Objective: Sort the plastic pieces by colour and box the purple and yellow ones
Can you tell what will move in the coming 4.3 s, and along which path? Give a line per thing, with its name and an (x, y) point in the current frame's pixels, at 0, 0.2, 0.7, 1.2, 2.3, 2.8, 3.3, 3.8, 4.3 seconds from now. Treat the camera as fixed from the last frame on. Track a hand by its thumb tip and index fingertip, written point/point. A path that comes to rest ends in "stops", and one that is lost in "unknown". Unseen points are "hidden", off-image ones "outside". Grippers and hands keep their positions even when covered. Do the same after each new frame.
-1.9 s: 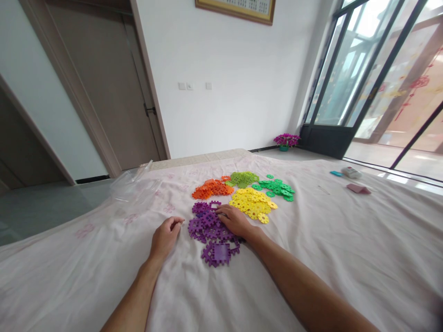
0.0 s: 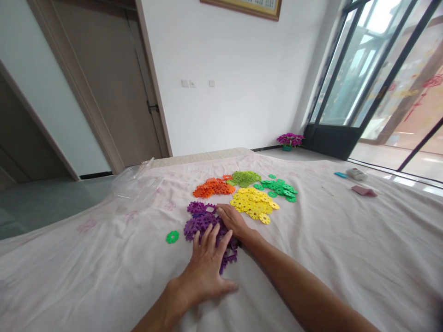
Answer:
pile of purple plastic pieces: (209, 231) (209, 228) (204, 223) (200, 216) (196, 213) stops
left hand: (231, 283)/(230, 231) (224, 260)/(228, 230) (224, 253)/(231, 242) (220, 244)/(225, 233) (214, 239)/(217, 229) (214, 239)/(217, 229) (214, 239)/(216, 229) (209, 237)/(214, 225) (201, 231)/(206, 216)

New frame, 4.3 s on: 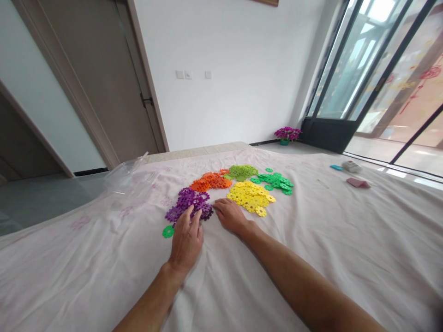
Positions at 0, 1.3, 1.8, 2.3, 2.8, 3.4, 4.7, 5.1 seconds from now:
pile of purple plastic pieces: (190, 207) (191, 208) (191, 208) (191, 209) (191, 210) (189, 213) (195, 224) (201, 233)
left hand: (198, 225)/(203, 210) (195, 223)/(203, 216) (189, 223)/(201, 217) (190, 225)/(203, 219) (193, 225)/(204, 220) (203, 224)/(203, 205) (195, 207)/(195, 199) (176, 238)/(176, 222)

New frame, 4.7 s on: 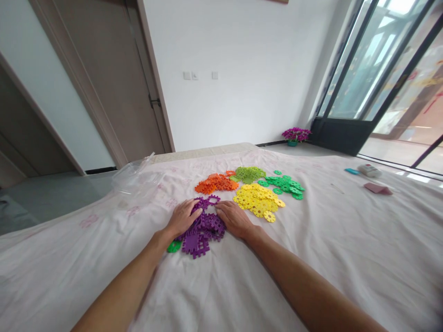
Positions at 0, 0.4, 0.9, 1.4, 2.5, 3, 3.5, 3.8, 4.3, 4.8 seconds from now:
pile of purple plastic pieces: (201, 228) (207, 238) (207, 238) (207, 238) (210, 237) (218, 228) (213, 229) stops
green snowflake disc: (174, 246) (174, 246) (171, 249) (213, 223) hidden hidden hidden hidden hidden hidden
clear plastic box: (129, 180) (129, 180) (129, 180) (129, 180) (129, 180) (129, 180) (129, 180) (129, 180) (125, 176) (119, 178)
left hand: (201, 209)/(201, 201) (181, 242)/(181, 225) (170, 250)/(166, 250) (211, 224)/(211, 217) (200, 268)/(201, 218) (213, 237)/(209, 214) (156, 205)/(156, 191) (141, 190)/(144, 182) (141, 185)/(145, 177) (132, 188)/(141, 178)
right hand: (217, 210)/(213, 209) (218, 209)/(214, 211) (219, 210)/(215, 212) (211, 215)/(209, 219) (226, 211)/(223, 210) (230, 204)/(226, 203) stops

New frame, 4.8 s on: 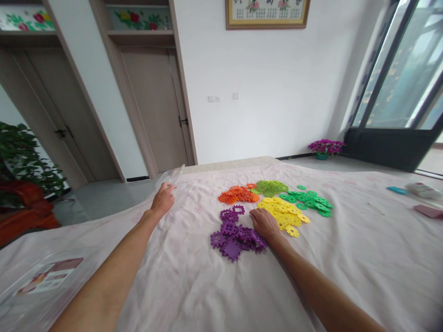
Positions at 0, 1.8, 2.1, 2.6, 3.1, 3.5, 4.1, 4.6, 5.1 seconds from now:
clear hinged box with white label: (171, 184) hidden (170, 199) (200, 230) (204, 240) (207, 241) (216, 248) (224, 230) (220, 235)
clear plastic box: (164, 185) hidden (151, 231) stops
right hand: (253, 216)/(250, 216) (252, 216)/(249, 216) (253, 216)/(249, 216) (256, 213)/(251, 211) (240, 217)/(234, 210) (234, 220)/(230, 210) (233, 221)/(228, 209) (267, 205)/(270, 193) (237, 225)/(237, 211)

